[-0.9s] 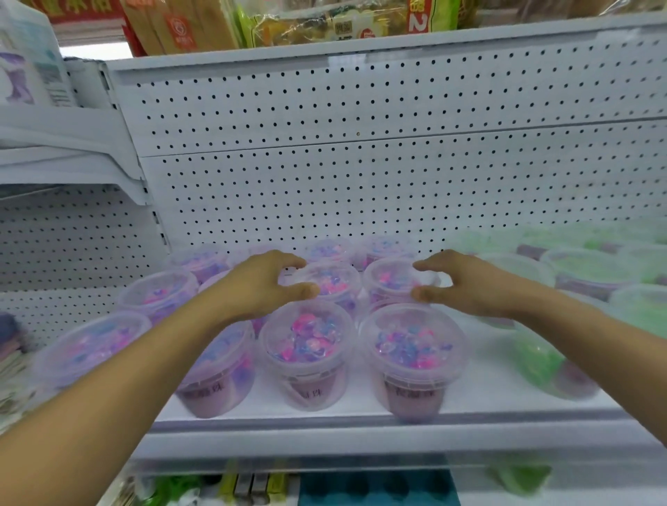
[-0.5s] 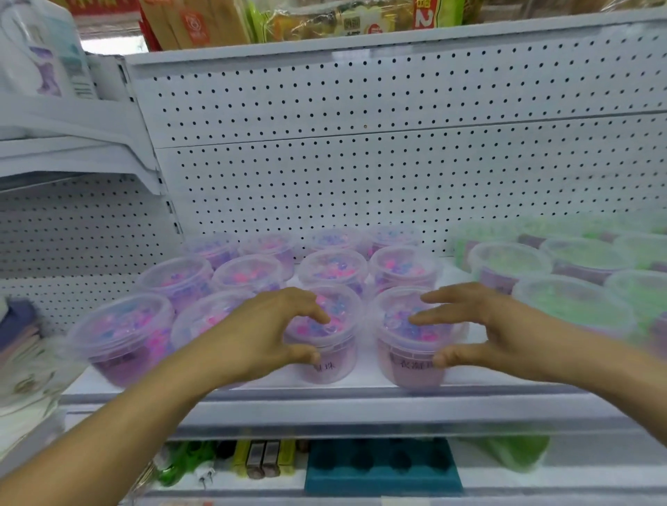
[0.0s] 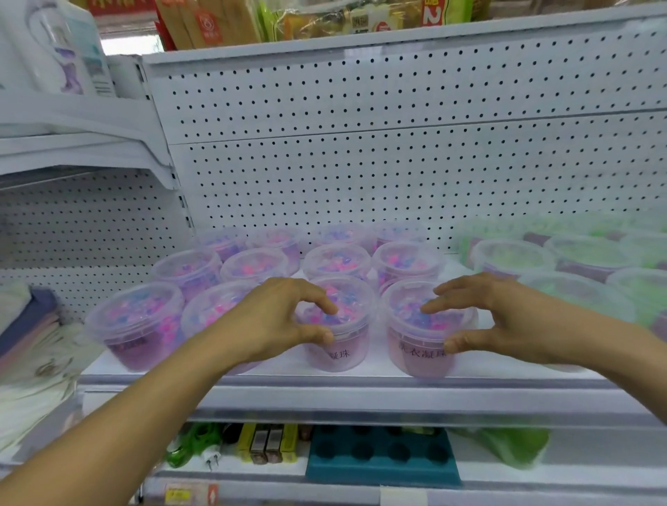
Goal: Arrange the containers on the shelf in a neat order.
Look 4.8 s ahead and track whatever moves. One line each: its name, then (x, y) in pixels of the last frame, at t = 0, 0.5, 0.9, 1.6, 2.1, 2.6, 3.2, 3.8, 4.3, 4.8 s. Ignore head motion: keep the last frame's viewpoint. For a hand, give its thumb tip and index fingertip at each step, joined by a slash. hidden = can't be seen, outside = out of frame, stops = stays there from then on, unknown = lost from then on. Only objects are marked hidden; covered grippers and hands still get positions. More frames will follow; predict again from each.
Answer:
left hand: (339, 340)/(338, 313) (342, 336)/(341, 305) (401, 338)/(393, 282) (409, 326)/(398, 278) (323, 353)/(361, 274) (288, 270)/(298, 230) (270, 218)/(259, 235) (210, 222)/(210, 240) (203, 234)/(210, 227) (239, 275)/(249, 259)
right hand: (438, 350)/(417, 315) (438, 348)/(407, 299) (437, 369)/(409, 292) (430, 345)/(428, 273) (423, 342)/(404, 279) (365, 273)/(363, 247) (311, 221)/(339, 247) (275, 228)/(300, 243) (281, 227)/(283, 224) (323, 272)/(323, 260)

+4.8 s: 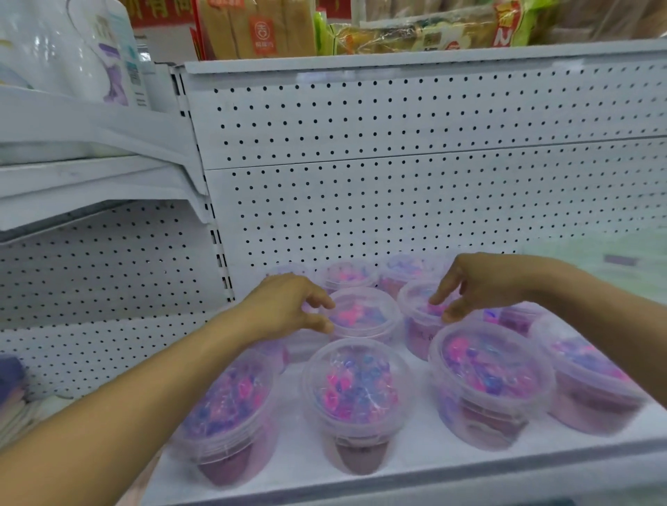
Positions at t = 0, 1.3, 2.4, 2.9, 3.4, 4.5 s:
clear tub of pink and blue laundry pods: (359, 402) (380, 399) stops
clear tub of pink and blue laundry pods: (267, 349) (267, 349) (254, 330) (281, 326) stops
left hand: (335, 329)/(333, 306) (417, 446)/(379, 377) (258, 327)/(235, 326) (263, 303)/(254, 284) (418, 456)/(386, 379) (481, 484)/(413, 356)
right hand: (444, 319)/(429, 302) (505, 412)/(465, 359) (349, 336)/(348, 317) (371, 320)/(363, 295) (539, 431)/(496, 383) (618, 427)/(592, 344)

